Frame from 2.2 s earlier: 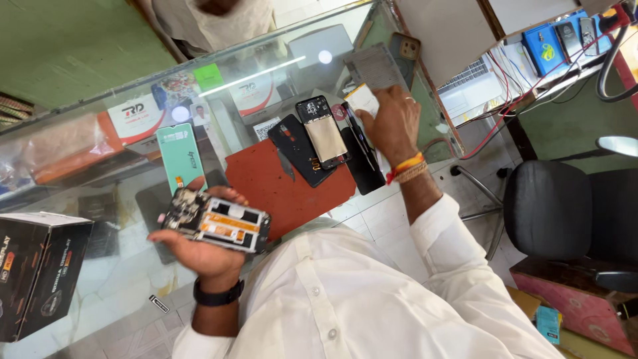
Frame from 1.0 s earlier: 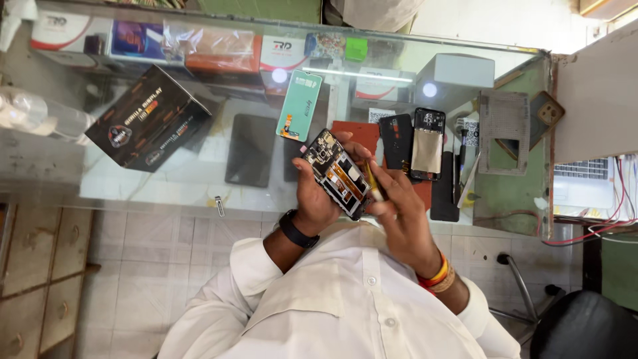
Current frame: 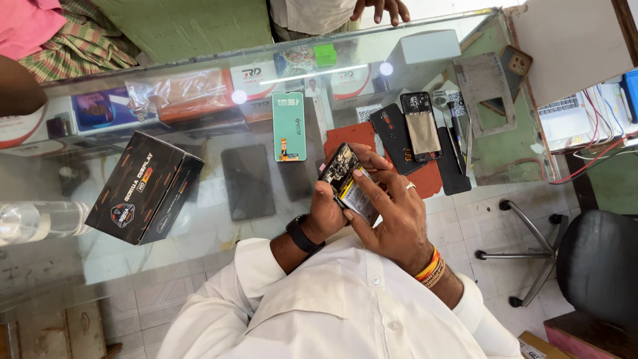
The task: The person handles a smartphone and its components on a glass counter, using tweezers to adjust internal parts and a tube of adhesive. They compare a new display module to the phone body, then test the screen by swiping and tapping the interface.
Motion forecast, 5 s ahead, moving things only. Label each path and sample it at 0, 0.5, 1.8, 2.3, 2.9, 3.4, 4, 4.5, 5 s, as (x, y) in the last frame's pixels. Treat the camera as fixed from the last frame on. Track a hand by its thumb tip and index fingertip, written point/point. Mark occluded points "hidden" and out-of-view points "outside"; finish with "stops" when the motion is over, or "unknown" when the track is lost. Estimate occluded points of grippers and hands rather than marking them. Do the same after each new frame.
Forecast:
opened smartphone with black display: (349, 183) (349, 183) (355, 187) (356, 188) (353, 185) (352, 183) (344, 170) stops
phone battery with yellow edge: (359, 198) (358, 198) (362, 202) (363, 202) (360, 199) (361, 197) (357, 178) (353, 171) hidden
left hand: (315, 187)/(367, 151) (312, 188)/(367, 153) (314, 191)/(372, 160) (318, 194)/(375, 161) (319, 190)/(373, 157) (315, 185)/(375, 153) (299, 158)/(357, 133) (313, 147)/(350, 132) (342, 161)/(341, 156)
right hand: (346, 210)/(357, 171) (346, 211)/(358, 172) (348, 215)/(363, 175) (349, 215)/(364, 175) (349, 215)/(361, 173) (352, 209)/(368, 170) (347, 209)/(359, 177) (357, 199)/(360, 173) (360, 193)/(359, 180)

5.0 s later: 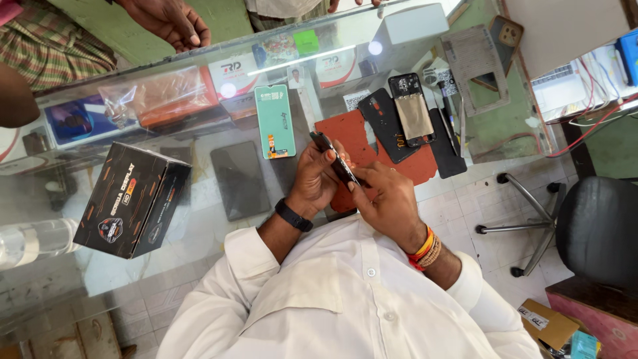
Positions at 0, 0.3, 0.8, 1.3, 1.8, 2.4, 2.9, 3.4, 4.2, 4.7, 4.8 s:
opened smartphone with black display: (337, 163) (342, 172) (344, 176) (339, 163) stops
silver metal tweezers: (463, 123) (463, 123) (463, 123) (463, 123) (466, 121) (457, 170) (412, 183) (389, 155) stops
right hand: (353, 183)/(351, 170) (353, 170)/(352, 172) (398, 150)/(391, 150) (463, 137)/(469, 138) (461, 138)/(464, 139) (460, 169)/(464, 166) (392, 180)/(394, 176) (366, 157)/(376, 152) (360, 158)/(369, 153) stops

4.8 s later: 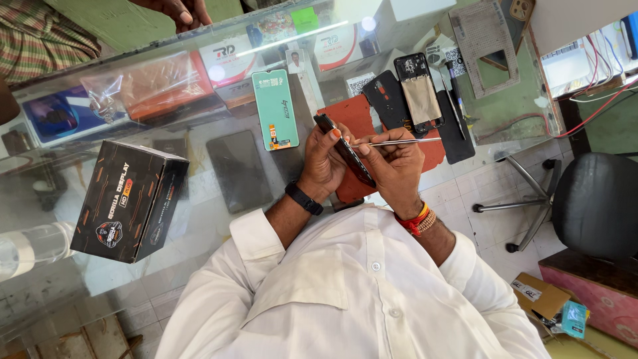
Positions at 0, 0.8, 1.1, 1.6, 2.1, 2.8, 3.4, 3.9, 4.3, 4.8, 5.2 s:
opened smartphone with black display: (345, 151) (345, 150) (345, 150) (344, 152) (345, 151) (347, 148) (349, 145) (351, 143) (337, 154) (329, 151) (314, 145)
silver metal tweezers: (397, 142) (396, 138) (396, 139) (395, 138) (395, 136) (396, 133) (403, 132) (404, 140) (392, 165) (389, 166) (425, 135)
left hand: (337, 130)/(336, 130) (336, 128)/(335, 134) (336, 129)/(335, 133) (335, 130)/(334, 131) (336, 129)/(337, 131) (340, 125)/(338, 125) (343, 123)/(339, 121) (336, 125)/(340, 108) (327, 139)/(329, 115) (331, 152)/(360, 140) (318, 145)/(336, 137)
right hand: (364, 147)/(374, 141) (363, 142)/(371, 138) (364, 143)/(372, 139) (362, 143)/(371, 139) (363, 143)/(370, 139) (367, 138)/(375, 134) (378, 134)/(383, 130) (391, 155)/(382, 158) (366, 176)/(360, 172) (365, 177)/(365, 169) (477, 118)/(480, 107)

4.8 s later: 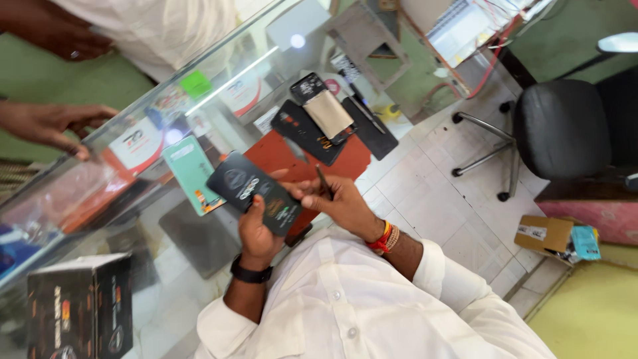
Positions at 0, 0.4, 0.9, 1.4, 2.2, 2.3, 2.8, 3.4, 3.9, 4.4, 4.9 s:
opened smartphone with black display: (255, 193) (242, 192) (239, 190) (240, 191) (242, 191) (241, 192) (232, 205) (229, 211) stops
silver metal tweezers: (324, 182) (345, 141) (371, 90) stops
left hand: (254, 195)/(284, 171) (244, 191)/(264, 175) (246, 191)/(261, 179) (250, 189)/(262, 180) (252, 189)/(266, 178) (249, 193)/(264, 180) (241, 215)/(256, 190) (238, 227)/(250, 198) (235, 226)/(247, 199) stops
right hand: (307, 201)/(305, 193) (391, 107)/(389, 97) (398, 171)/(411, 175) (416, 244)/(410, 244) (388, 249)/(392, 244) (383, 226)/(388, 220) (383, 117)/(406, 90) (376, 93)/(385, 75) (371, 129)/(359, 116) (397, 134)/(395, 127) (366, 142)/(368, 130)

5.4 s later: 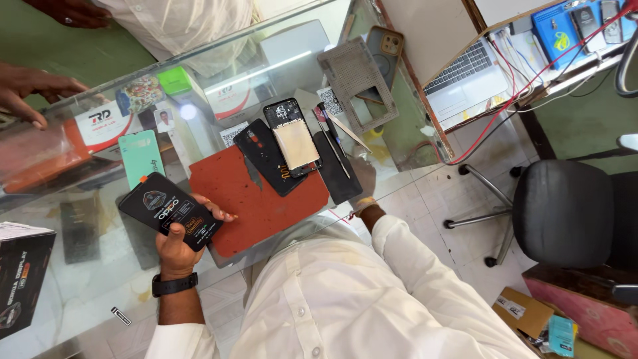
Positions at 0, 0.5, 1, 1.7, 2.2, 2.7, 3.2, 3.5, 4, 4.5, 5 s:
yellow adhesive tube: hidden (439, 235) (406, 152) (403, 149) stops
grey plate with cutout: (358, 85) (358, 85) (358, 85) (352, 74) (379, 68) (362, 51) (359, 68) (355, 68) (355, 68) (355, 68) (347, 70)
brown-edged phone case: (384, 55) (384, 55) (384, 55) (384, 55) (384, 55) (384, 55) (384, 55) (400, 38) (437, 17) outside outside
right hand: (332, 165)/(340, 162) (427, 233)/(442, 230) (395, 158)/(414, 147) (366, 109)/(388, 87) (411, 82)/(423, 70) (384, 70)/(393, 57) (402, 93)/(396, 88) (415, 79)/(400, 74) (442, 79)/(420, 60) (492, 16)/(489, 0) (372, 74)/(390, 56)

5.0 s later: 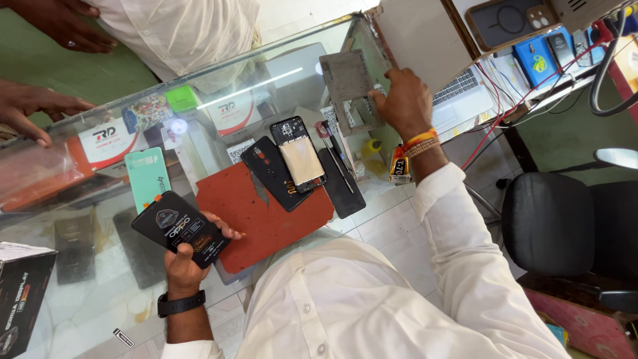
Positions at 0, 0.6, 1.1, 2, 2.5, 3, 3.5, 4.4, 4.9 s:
opened smartphone with black display: (181, 229) (181, 229) (181, 229) (180, 228) (181, 227) (188, 222) (197, 220) (253, 167) (244, 169)
yellow adhesive tube: (400, 166) (400, 166) (400, 166) (401, 162) (381, 127) stops
grey plate with cutout: (349, 91) (364, 70) stops
blue-handled precision screwdriver: (335, 145) (335, 145) (337, 132) (353, 129) stops
left hand: (180, 249)/(213, 218) (179, 250)/(213, 218) (180, 250)/(213, 219) (178, 250)/(212, 219) (180, 245)/(215, 216) (176, 236)/(220, 209) (199, 230)/(230, 212) (223, 157)/(280, 160) (214, 162)/(270, 160)
right hand: (370, 94)/(387, 78) (373, 84)/(388, 78) (337, 149)/(345, 134) (389, 176)/(410, 154) (393, 151)/(400, 139) (311, 219)/(309, 216) outside/(236, 333) (286, 212)/(281, 197) (279, 194)/(271, 194)

